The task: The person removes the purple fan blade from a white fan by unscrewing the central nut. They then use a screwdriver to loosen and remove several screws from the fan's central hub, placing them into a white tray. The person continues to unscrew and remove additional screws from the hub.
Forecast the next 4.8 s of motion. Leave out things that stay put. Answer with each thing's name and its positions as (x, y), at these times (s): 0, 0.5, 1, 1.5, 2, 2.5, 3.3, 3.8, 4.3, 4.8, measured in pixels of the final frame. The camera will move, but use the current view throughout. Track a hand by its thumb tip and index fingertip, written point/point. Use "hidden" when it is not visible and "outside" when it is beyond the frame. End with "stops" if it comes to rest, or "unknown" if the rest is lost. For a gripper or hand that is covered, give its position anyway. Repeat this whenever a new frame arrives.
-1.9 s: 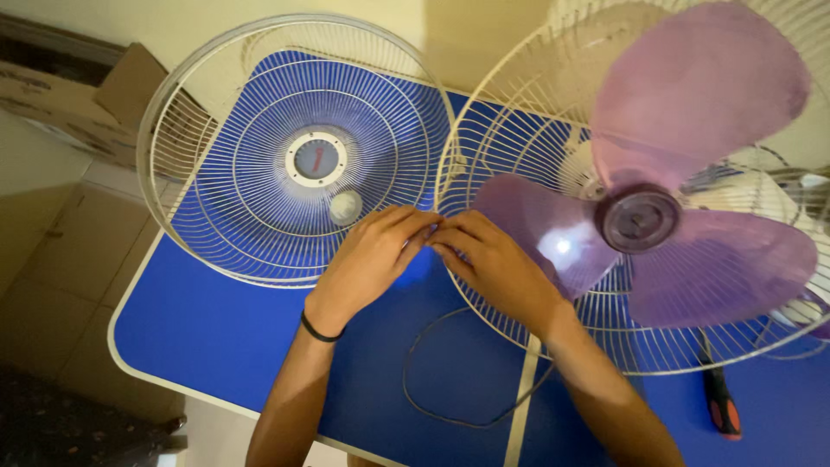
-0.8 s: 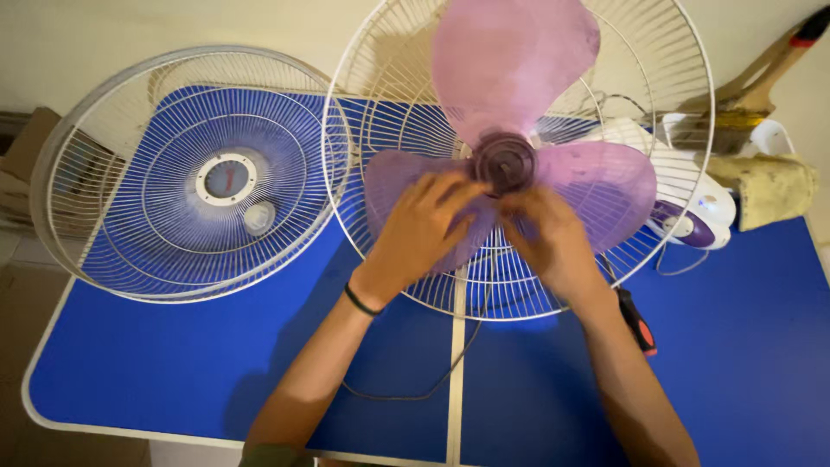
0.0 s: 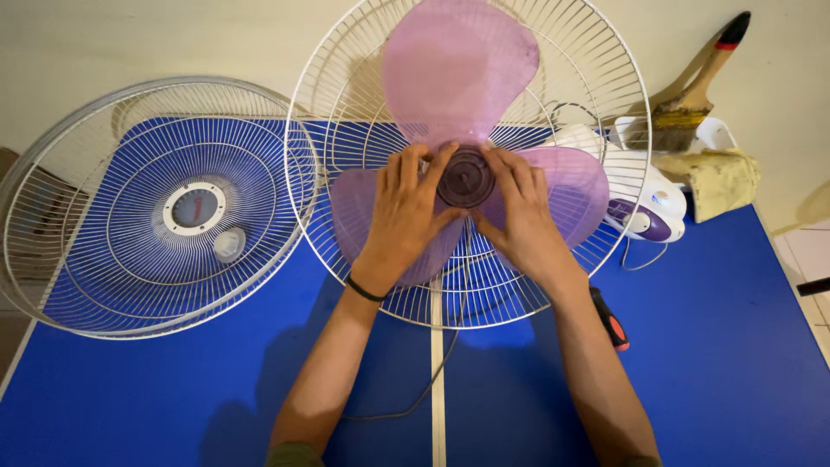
purple three-blade fan propeller: (464, 178) (466, 180) (471, 181) (471, 178) (384, 166) (207, 172) (132, 210) (172, 222) stops
left hand: (462, 217)/(452, 143) (468, 222)/(454, 149) (472, 226)/(457, 147) (472, 223)/(458, 141) (394, 209)/(358, 128) (215, 211)/(132, 133) (114, 237)/(36, 176) (138, 240)/(96, 188) (177, 221)/(167, 174) (295, 222)/(290, 182)
right hand: (475, 219)/(485, 149) (478, 218)/(486, 154) (484, 222)/(492, 153) (485, 217)/(495, 145) (404, 203)/(401, 130) (233, 207)/(185, 129) (114, 231)/(75, 178) (149, 235)/(126, 198) (189, 232)/(164, 193) (293, 235)/(279, 208)

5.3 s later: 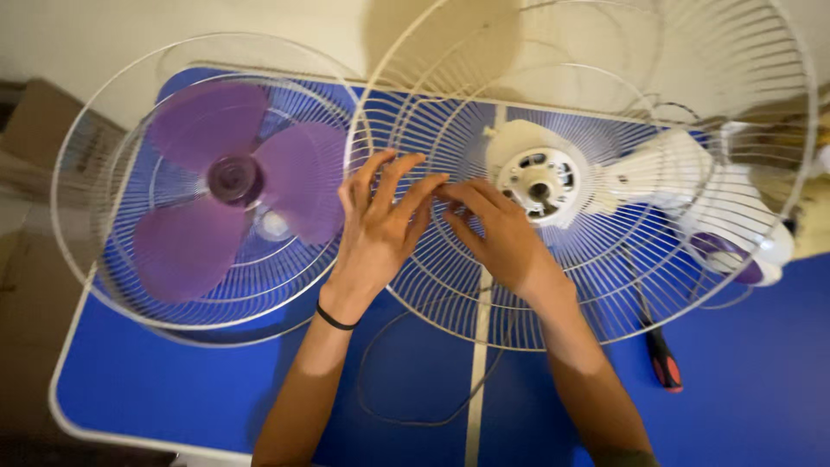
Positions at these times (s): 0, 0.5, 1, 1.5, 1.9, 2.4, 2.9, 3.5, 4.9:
left hand: (427, 203)/(439, 176) (517, 219)/(535, 184) (541, 201)/(550, 172) (542, 201)/(544, 173) (541, 220)/(552, 162) (539, 216)/(555, 159) (539, 215)/(551, 165) (540, 215)/(547, 164) (543, 218)/(538, 161)
right hand: (444, 217)/(440, 192) (585, 241)/(591, 218) (558, 214)/(568, 174) (548, 218)/(568, 175) (549, 219)/(572, 169) (555, 209)/(561, 176) (551, 208)/(563, 181) (548, 209)/(560, 184) (557, 217)/(575, 161)

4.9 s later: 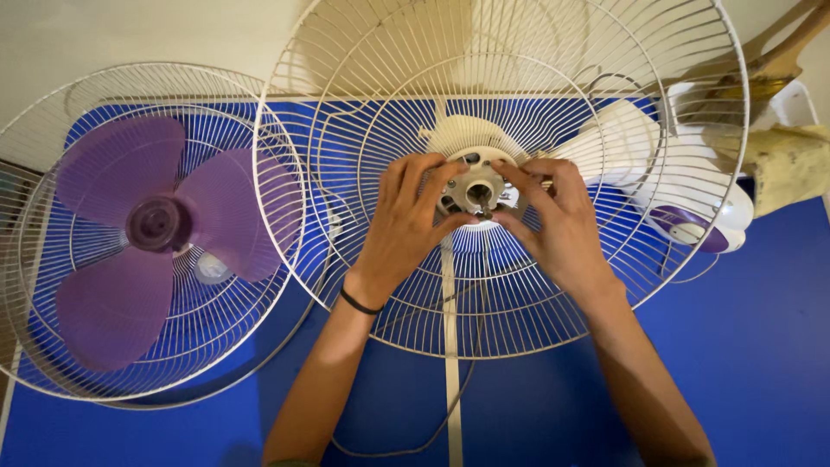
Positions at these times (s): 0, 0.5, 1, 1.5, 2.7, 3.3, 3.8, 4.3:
left hand: (478, 225)/(461, 167) (478, 219)/(463, 169) (476, 219)/(473, 169) (479, 219)/(469, 169) (476, 219)/(479, 161) (473, 213)/(473, 165) stops
right hand: (492, 221)/(498, 163) (493, 216)/(501, 166) (492, 216)/(499, 169) (493, 216)/(496, 167) (465, 202)/(494, 177) (475, 208)/(494, 181) stops

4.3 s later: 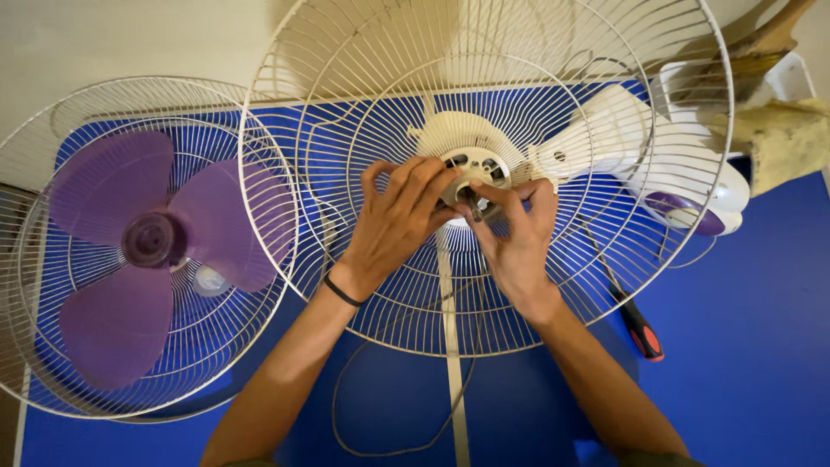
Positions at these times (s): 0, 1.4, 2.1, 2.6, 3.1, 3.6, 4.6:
black and red screwdriver: (626, 307) (626, 307) (626, 307) (626, 307) (626, 307) (626, 307) (668, 294)
left hand: (463, 217)/(452, 167) (458, 212)/(467, 161) (463, 213)/(463, 164) (469, 212)/(459, 159) (472, 225)/(468, 190) (603, 323)/(612, 317) (642, 330)/(684, 305)
right hand: (458, 211)/(482, 182) (473, 209)/(473, 180) (479, 211)/(481, 176) (481, 207)/(477, 163) (514, 231)/(512, 201) (620, 293)/(629, 285) (675, 331)/(691, 302)

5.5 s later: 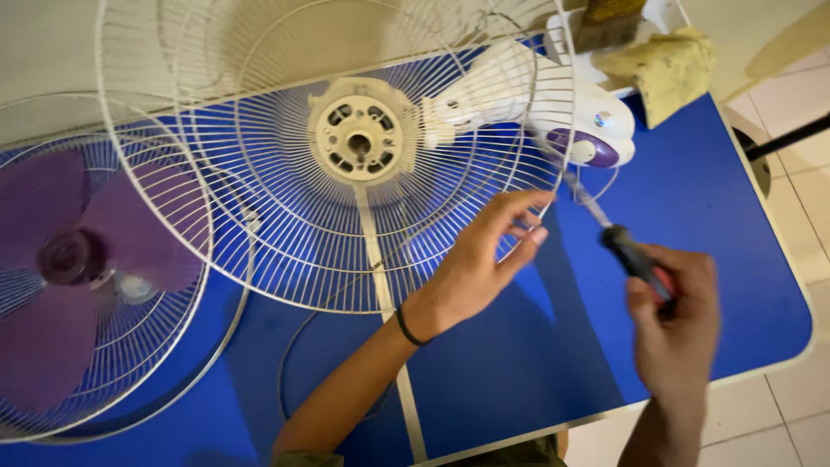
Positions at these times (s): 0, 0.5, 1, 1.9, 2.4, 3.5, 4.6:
black and red screwdriver: (615, 239) (488, 232) (469, 217) (425, 232) (436, 221) (426, 218) (436, 201)
left hand: (547, 238)/(555, 196) (442, 218)/(451, 194) (400, 222)/(395, 203) (373, 189)/(335, 133) (372, 182)/(340, 132) (381, 175)/(372, 139) (377, 183)/(334, 135)
right hand: (632, 273)/(644, 256) (514, 275)/(540, 245) (506, 250)/(538, 226) (443, 284)/(463, 258) (457, 279)/(487, 245) (446, 265)/(476, 234) (465, 194)/(485, 171)

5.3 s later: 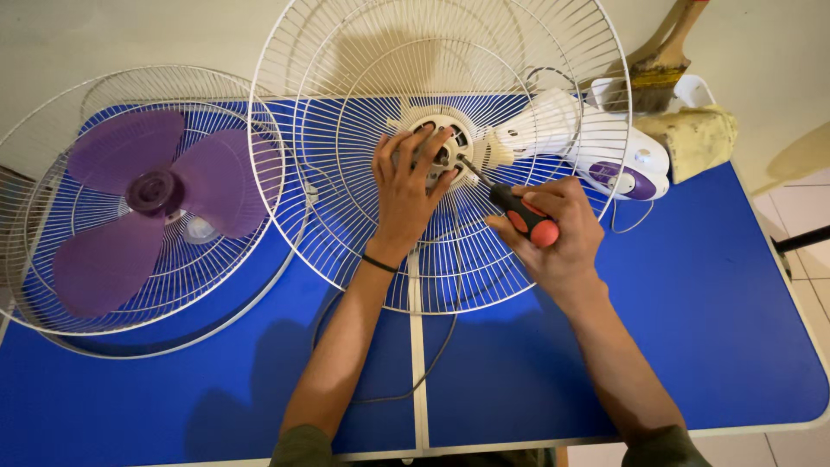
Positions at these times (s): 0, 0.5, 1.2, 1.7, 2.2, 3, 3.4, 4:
black and red screwdriver: (501, 196) (497, 192) (483, 205) (503, 184) (497, 190) (499, 184) (486, 186) (493, 160)
left hand: (458, 174)/(446, 134) (457, 175)/(447, 134) (453, 175)/(444, 134) (450, 175)/(442, 135) (451, 176)/(443, 135) (443, 170)/(441, 128) (443, 159)/(440, 118) (436, 157)/(430, 110)
right hand: (484, 223)/(531, 195) (487, 217)/(526, 193) (487, 258)/(488, 233) (512, 206)/(539, 182) (496, 215)/(528, 189) (503, 214)/(521, 188) (479, 220)/(504, 189) (492, 183)/(512, 156)

